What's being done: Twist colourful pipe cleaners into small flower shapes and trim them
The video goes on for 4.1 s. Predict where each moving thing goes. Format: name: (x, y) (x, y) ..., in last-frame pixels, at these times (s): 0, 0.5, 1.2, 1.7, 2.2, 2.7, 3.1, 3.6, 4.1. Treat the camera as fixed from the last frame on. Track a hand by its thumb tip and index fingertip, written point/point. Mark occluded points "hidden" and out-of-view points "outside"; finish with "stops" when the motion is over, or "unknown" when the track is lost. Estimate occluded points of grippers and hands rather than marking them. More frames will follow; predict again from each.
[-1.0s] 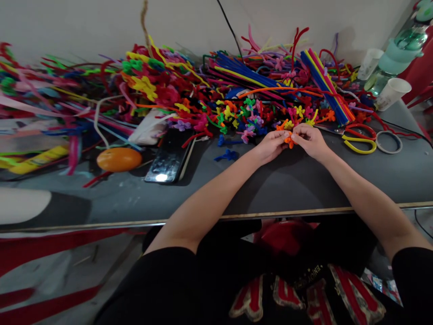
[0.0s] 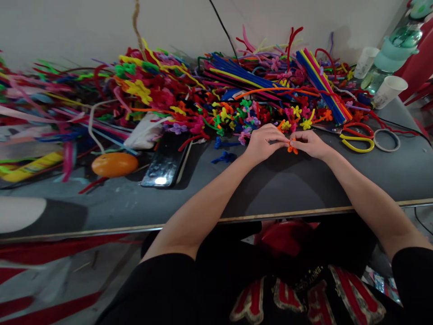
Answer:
orange pipe cleaner flower: (292, 149) (292, 150) (288, 138) (288, 137) (293, 140) (292, 144) (292, 145) (295, 137) (293, 141)
left hand: (293, 145)/(289, 144) (291, 146)/(288, 147) (293, 145)/(290, 132) (288, 131)/(284, 132) (287, 136)/(287, 136) (289, 142)/(288, 141) (290, 141)/(289, 143) (290, 137)/(289, 136) (289, 137)/(288, 138)
right hand: (285, 145)/(289, 148) (286, 148)/(290, 150) (287, 134)/(290, 138) (287, 133)/(290, 138) (287, 137)/(289, 142) (286, 144)/(290, 147) (285, 145)/(290, 147) (289, 128)/(292, 134) (285, 137)/(291, 143)

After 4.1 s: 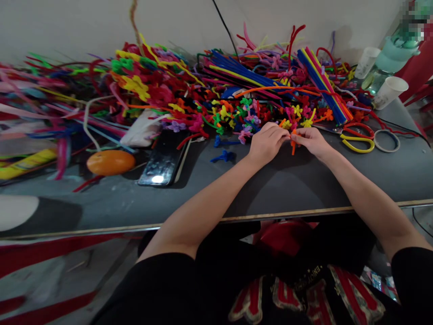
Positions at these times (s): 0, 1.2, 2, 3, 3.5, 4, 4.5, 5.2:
orange pipe cleaner flower: (294, 141) (293, 133) (292, 131) (287, 128) (284, 127) (284, 127) (285, 129) (288, 129)
left hand: (290, 137)/(288, 137) (289, 135)/(288, 134) (288, 130)/(286, 132) (291, 131)/(285, 129) (289, 130)/(285, 129) (287, 134)/(285, 134) (288, 133)/(287, 133) (288, 131)/(286, 129)
right hand: (286, 136)/(291, 142) (287, 132)/(289, 132) (290, 125)/(291, 132) (289, 130)/(287, 132) (289, 130)/(289, 132) (288, 134)/(289, 140) (291, 133)/(290, 138) (293, 125)/(292, 129)

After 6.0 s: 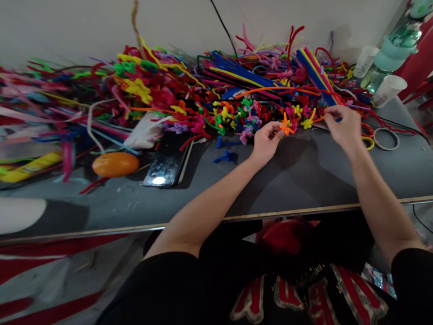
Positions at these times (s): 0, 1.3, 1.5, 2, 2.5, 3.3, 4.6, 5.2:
scissors with red and yellow handles: (364, 137) (321, 142) (314, 142) (307, 146) (306, 145) (327, 135) (328, 142) (328, 142)
right hand: (323, 114)/(321, 113) (314, 160)/(320, 151) (304, 163)/(314, 146) (296, 163)/(310, 151) (296, 157)/(316, 152) (317, 145)/(333, 148) (284, 129)/(288, 128) (288, 127)/(289, 127)

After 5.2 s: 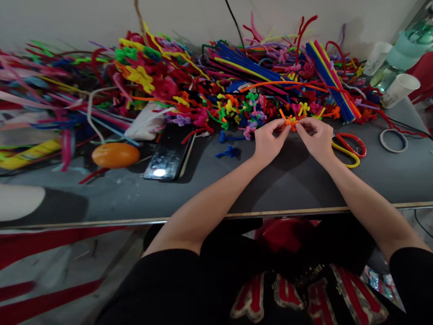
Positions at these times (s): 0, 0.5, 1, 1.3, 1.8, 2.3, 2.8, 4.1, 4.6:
right hand: (294, 124)/(295, 125) (293, 130)/(289, 128) (288, 140)/(285, 139) (304, 119)/(298, 118) (295, 125)/(294, 127) (293, 122)/(292, 128) (290, 128)/(290, 128) (291, 128)/(290, 126) (290, 135)/(292, 133)

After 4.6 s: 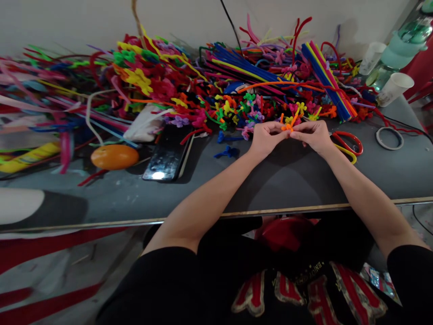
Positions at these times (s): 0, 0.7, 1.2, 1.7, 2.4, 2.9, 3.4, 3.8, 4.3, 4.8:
orange pipe cleaner flower: (288, 127) (288, 129) (289, 131) (293, 135) (293, 133) (288, 123) (289, 126) (288, 128) (289, 134) (288, 132)
left hand: (293, 131)/(287, 130) (288, 134)/(288, 132) (293, 130)/(291, 130) (297, 136)/(294, 135) (294, 136)/(293, 133) (289, 122)/(290, 123) (292, 126)/(290, 126) (292, 129)/(290, 128) (290, 136)/(290, 137) (291, 132)/(289, 137)
right hand: (287, 134)/(290, 132) (288, 130)/(289, 129) (291, 128)/(292, 132) (293, 136)/(295, 137) (291, 134)/(292, 125) (289, 121)/(288, 124) (289, 128)/(288, 124) (288, 130)/(288, 126) (287, 133)/(289, 135) (287, 129)/(289, 132)

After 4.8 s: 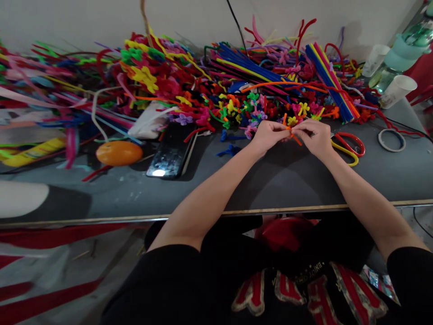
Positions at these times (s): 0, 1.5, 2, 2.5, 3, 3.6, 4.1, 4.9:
orange pipe cleaner flower: (291, 133) (294, 134) (290, 127) (289, 123) (291, 130) (290, 128) (294, 122) (292, 124)
left hand: (294, 133)/(291, 137) (300, 137)/(296, 136) (293, 127)/(292, 127) (288, 121)/(290, 121) (296, 129)/(292, 131) (290, 129)/(292, 126) (292, 123)/(293, 120) (296, 128)/(292, 133)
right hand: (290, 130)/(291, 133) (291, 137)/(290, 124) (293, 129)/(292, 131) (301, 131)/(300, 127) (292, 129)/(293, 130) (291, 131)/(290, 129) (295, 125)/(292, 126) (289, 133)/(288, 117)

